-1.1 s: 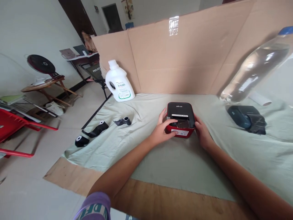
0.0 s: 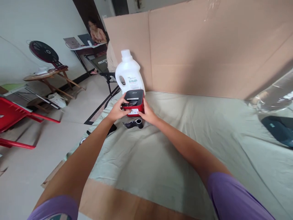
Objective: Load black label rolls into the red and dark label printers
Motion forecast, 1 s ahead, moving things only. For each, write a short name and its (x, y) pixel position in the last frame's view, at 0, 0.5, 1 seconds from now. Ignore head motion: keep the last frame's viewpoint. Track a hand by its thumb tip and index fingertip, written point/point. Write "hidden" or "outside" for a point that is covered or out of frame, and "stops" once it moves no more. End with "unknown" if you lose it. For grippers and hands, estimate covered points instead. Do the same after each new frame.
red and black label printer: (134, 103) (143, 105) (143, 105)
left hand: (131, 110)/(129, 104) (151, 123)/(156, 118) (224, 184)/(230, 170)
right hand: (138, 113)/(141, 97) outside (279, 140)/outside

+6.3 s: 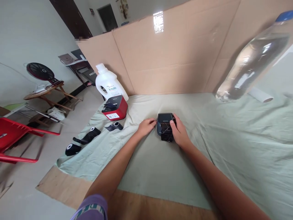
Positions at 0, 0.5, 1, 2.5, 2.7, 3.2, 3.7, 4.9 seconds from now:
small dark label printer: (165, 125) (164, 128) (164, 129) (164, 128) (164, 129) (164, 130) (162, 125) (155, 130)
left hand: (156, 122)/(155, 127) (156, 122)/(157, 123) (157, 122)/(157, 124) (159, 123)/(156, 125) (158, 123)/(156, 125) (158, 121)/(159, 117) (158, 120)/(160, 116) (156, 129)/(159, 120)
right hand: (172, 121)/(172, 113) (171, 121)/(172, 114) (171, 121)/(172, 114) (169, 122)/(172, 113) (171, 121)/(171, 115) (173, 120)/(171, 115) (172, 114)/(169, 112) (170, 120)/(168, 115)

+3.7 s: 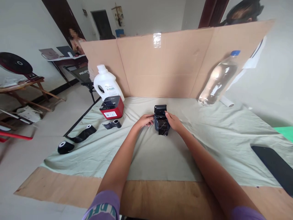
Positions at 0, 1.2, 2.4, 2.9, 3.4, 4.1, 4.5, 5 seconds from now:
small dark label printer: (161, 120) (155, 124) (160, 126) stops
black label roll: (161, 117) (160, 118) (164, 117) (163, 117) (151, 114) (147, 114) (144, 111) (145, 112)
left hand: (154, 120)/(155, 117) (153, 127)/(155, 120) (152, 127)/(155, 121) (149, 121)/(152, 117) (144, 110)/(148, 105) (148, 118)/(151, 109) (145, 113)/(145, 105) (146, 113)/(147, 106)
right hand: (166, 114)/(163, 113) (164, 119)/(163, 116) (168, 118)/(167, 116) (169, 117)/(167, 112) (157, 116)/(156, 110) (153, 116)/(153, 113) (149, 120)/(148, 117) (150, 118)/(154, 122)

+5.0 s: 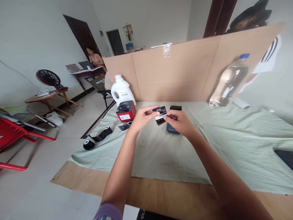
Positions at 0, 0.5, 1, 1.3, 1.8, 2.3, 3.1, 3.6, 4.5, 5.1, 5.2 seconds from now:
black label roll: (160, 112) (161, 112) (163, 112) (164, 113) (166, 114) (165, 114) (99, 140) (101, 142) stops
black label roll: (108, 130) (108, 130) (108, 130) (108, 130) (108, 130) (108, 130) (108, 130) (108, 130) (107, 125) (173, 114) (174, 116)
left hand: (160, 113)/(160, 107) (162, 114)/(161, 106) (164, 114)/(163, 108) (163, 110)/(164, 115) (168, 118)/(167, 110) (166, 117)/(168, 113) (103, 141)/(100, 142) (105, 144)/(96, 139) (111, 126)/(110, 122) (174, 114)/(169, 110) (174, 116)/(166, 108)
right hand: (165, 117)/(168, 121) (165, 117)/(167, 121) (167, 115)/(170, 119) (167, 115)/(169, 107) (167, 115)/(168, 113) (166, 118)/(169, 116) (151, 139)/(152, 136) (151, 139)/(151, 136) (151, 139)/(151, 136) (178, 114)/(174, 109) (178, 116)/(175, 113)

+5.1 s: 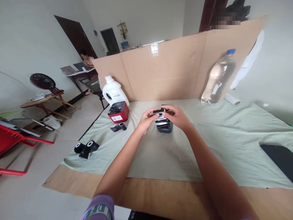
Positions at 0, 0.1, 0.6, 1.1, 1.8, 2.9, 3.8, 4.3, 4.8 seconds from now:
small dark label printer: (166, 126) (166, 126) (166, 126) (163, 120) (162, 123) (163, 126) stops
black label roll: (159, 113) (161, 115) (165, 119) (165, 119) (163, 121) (164, 122) hidden hidden hidden
left hand: (160, 114)/(157, 109) (161, 115)/(155, 107) (163, 125)/(155, 119) (164, 126)/(158, 120) (165, 128)/(158, 121) (166, 130)/(162, 126) (165, 131)/(160, 134) (161, 128)/(158, 131) (164, 128)/(160, 122)
right hand: (164, 113)/(161, 109) (164, 115)/(163, 112) (168, 117)/(167, 114) (169, 116)/(170, 111) (168, 118)/(166, 118) (166, 116)/(165, 115) (165, 121)/(167, 115) (165, 121)/(167, 116) unknown

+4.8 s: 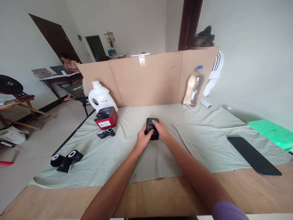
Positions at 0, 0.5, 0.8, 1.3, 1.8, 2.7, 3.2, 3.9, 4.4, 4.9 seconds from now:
red and black label printer: (106, 119) (106, 119) (106, 119) (110, 117) (109, 118) (156, 126) stops
small dark label printer: (152, 128) (192, 116) stops
left hand: (154, 130)/(150, 125) (195, 116)/(192, 114) (199, 119)/(192, 113) (106, 109)/(97, 107) (99, 119)/(99, 116) (149, 132)/(146, 123) (150, 136)/(146, 126) (150, 137)/(147, 127) (152, 136)/(147, 129) (153, 138)/(150, 128)

